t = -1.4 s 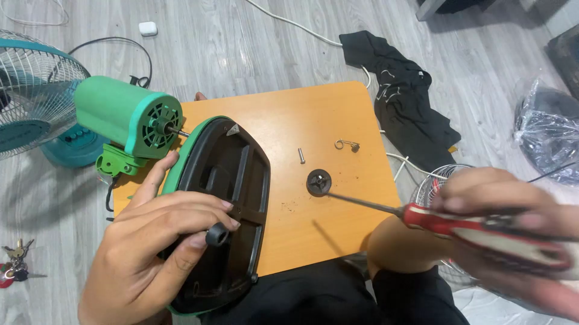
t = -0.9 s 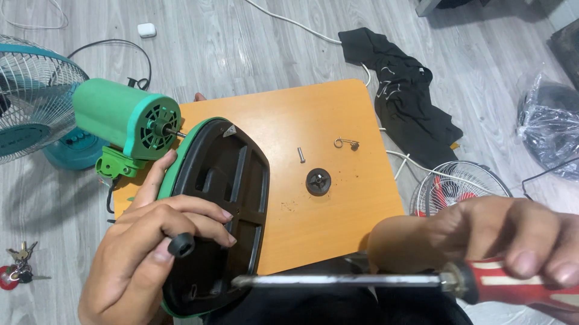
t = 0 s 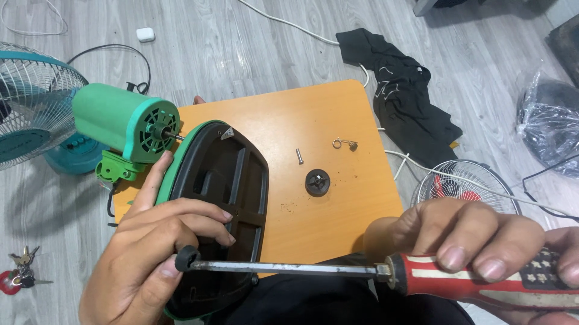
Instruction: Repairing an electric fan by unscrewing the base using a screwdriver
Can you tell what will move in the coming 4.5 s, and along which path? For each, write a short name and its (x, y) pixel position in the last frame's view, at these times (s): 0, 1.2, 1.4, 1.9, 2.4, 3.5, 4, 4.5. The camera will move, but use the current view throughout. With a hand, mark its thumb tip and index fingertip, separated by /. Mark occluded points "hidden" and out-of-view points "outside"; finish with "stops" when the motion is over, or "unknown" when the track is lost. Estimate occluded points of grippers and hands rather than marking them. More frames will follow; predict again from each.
screwdriver with stars-and-stripes handle: (398, 274) (390, 275) (390, 267) (387, 259) (394, 258) (377, 299) (381, 291) (359, 278)
small black rubber foot with screw: (187, 259) (166, 259) (176, 251) (179, 273) (175, 257) (178, 246) (174, 249) (161, 218)
left hand: (178, 259)/(184, 274) (167, 260)/(175, 246) (183, 239)/(175, 247) (186, 252)/(197, 254) (181, 246)/(182, 246) (177, 229)/(181, 238) (183, 237)/(182, 234) (170, 214)/(172, 202)
right hand: outside/(560, 269) (467, 322)/(514, 273) (530, 310)/(495, 254) outside/(549, 243) outside/(566, 258) outside (476, 323)/outside (452, 318)/outside

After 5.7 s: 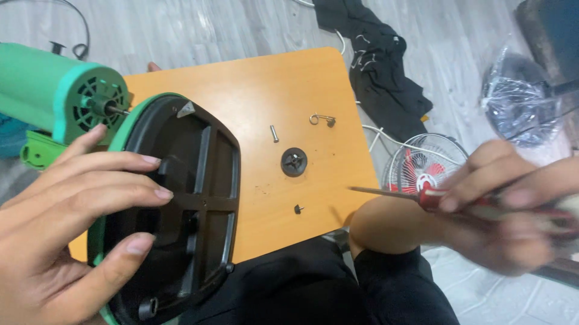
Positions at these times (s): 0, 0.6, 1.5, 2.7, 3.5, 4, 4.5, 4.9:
screwdriver with stars-and-stripes handle: (436, 200) (295, 211) (306, 215) (262, 167) (233, 134) (230, 132) (227, 132) (226, 128)
small black rubber foot with screw: (298, 209) hidden hidden hidden (184, 155) (182, 153) (177, 155) (179, 148)
green fan body with black-bottomed base: (165, 176) (144, 169) (138, 190) (133, 193) (134, 203) (131, 202) stops
left hand: (145, 241)/(157, 203) (143, 236)/(157, 201) (145, 238)/(160, 179) (136, 239)/(150, 153) (133, 233)/(146, 135) (135, 231)/(146, 135) (131, 236)/(144, 136) (133, 234)/(155, 136)
right hand: (520, 229)/(515, 196) (291, 212)/(298, 203) (290, 221)/(284, 215) (220, 201)/(204, 189) (200, 169)/(192, 151) (195, 163)/(183, 147) (187, 163)/(175, 150) (188, 160)/(186, 129)

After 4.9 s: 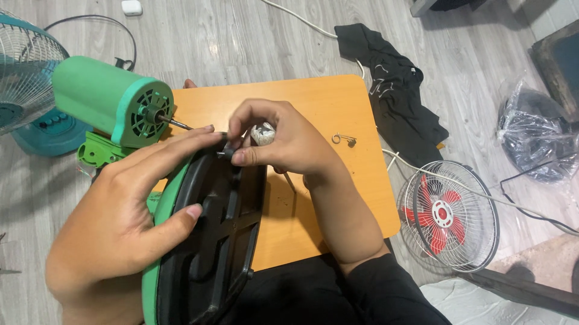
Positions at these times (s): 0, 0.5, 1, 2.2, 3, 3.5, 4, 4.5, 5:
screwdriver with stars-and-stripes handle: (266, 140) (278, 137) (271, 144) (406, 166) (385, 162) (386, 164) (387, 187) (386, 181) (389, 179)
green fan body with black-bottomed base: (193, 191) (195, 183) (192, 185) (204, 209) (206, 209) stops
left hand: (193, 218)/(217, 141) (201, 194)/(218, 130) (202, 184)/(205, 147) (214, 166)/(222, 146) (213, 163)/(215, 149) (216, 164)/(219, 148) (215, 169)/(221, 148) (221, 167)/(229, 141) (221, 163)/(224, 145)
right hand: (233, 165)/(234, 139) (240, 160)/(236, 140) (234, 169)/(234, 155) (568, 198)/(541, 206) (556, 168)/(510, 185) (559, 174)/(511, 190) (576, 250)/(519, 248) (573, 231)/(521, 234) (567, 222)/(518, 229)

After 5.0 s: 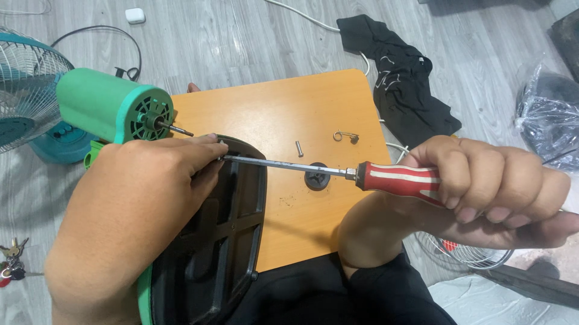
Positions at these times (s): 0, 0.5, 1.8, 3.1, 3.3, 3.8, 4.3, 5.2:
screwdriver with stars-and-stripes handle: (380, 178) (377, 186) (379, 187) (369, 220) (373, 207) (369, 202) (322, 138) (415, 146)
small black rubber foot with screw: (219, 157) (219, 160) (219, 159) (209, 165) (208, 168) (205, 173) (205, 173) (216, 175)
left hand: (210, 168)/(213, 149) (208, 168)/(214, 150) (209, 167)/(212, 151) (199, 174)/(204, 150) (201, 183)/(201, 152) (185, 203)/(213, 150) (185, 215)/(218, 165) (207, 187)/(215, 172)
right hand: (571, 220)/(518, 229) outside/(519, 244) outside/(523, 247) (452, 320)/(521, 319) (449, 260)/(549, 276) (432, 278)/outside (313, 132)/(362, 106) (547, 125)/(559, 84)

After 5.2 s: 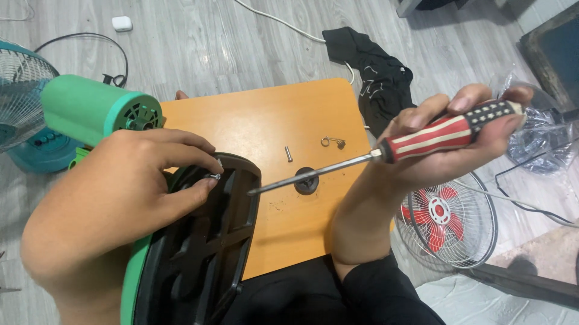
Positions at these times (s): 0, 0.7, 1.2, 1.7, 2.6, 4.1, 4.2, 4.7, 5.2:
screwdriver with stars-and-stripes handle: (398, 149) (368, 170) (364, 181) (341, 187) (342, 187) (314, 136) (317, 142) (312, 143) (312, 155)
small black rubber foot with screw: (210, 176) (211, 174) (209, 171) (195, 169) (193, 170) (171, 162) stops
green fan body with black-bottomed base: (194, 218) (189, 219) (190, 214) (180, 212) (180, 212) (170, 210) stops
left hand: (199, 190)/(207, 176) (202, 187)/(210, 170) (194, 186)/(203, 170) (179, 181)/(196, 169) (180, 181)/(193, 165) (153, 186)/(176, 153) (152, 187)/(178, 154) (149, 185)/(174, 148) (150, 192)/(176, 149)
right hand: (513, 128)/(521, 91) (473, 171)/(523, 158) (436, 206)/(504, 156) (389, 220)/(502, 221) (409, 229)/(508, 226) (373, 160)/(423, 103) (375, 162)/(410, 108) (372, 163)/(402, 111) (379, 167)/(400, 120)

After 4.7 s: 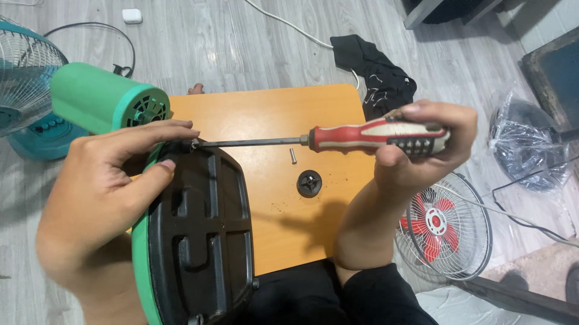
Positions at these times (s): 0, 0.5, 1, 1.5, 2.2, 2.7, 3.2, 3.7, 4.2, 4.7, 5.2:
screwdriver with stars-and-stripes handle: (326, 139) (325, 150) (325, 151) (318, 152) (324, 145) (330, 136) (332, 150) (326, 166) (330, 142) stops
left hand: (160, 171)/(186, 136) (161, 178)/(189, 137) (167, 181)/(192, 141) (154, 175)/(182, 147) (163, 192)/(182, 137) (167, 189)/(188, 137) (164, 189)/(188, 139) (161, 184)/(183, 134) stops
right hand: (386, 161)/(416, 112) (393, 165)/(415, 121) (402, 160)/(418, 133) (372, 184)/(414, 144) (409, 141)/(399, 113) (420, 169)/(431, 89) (403, 170)/(440, 142) (394, 197)/(431, 179) (392, 153)/(433, 116) (389, 174)/(417, 142) (382, 173)/(414, 159)

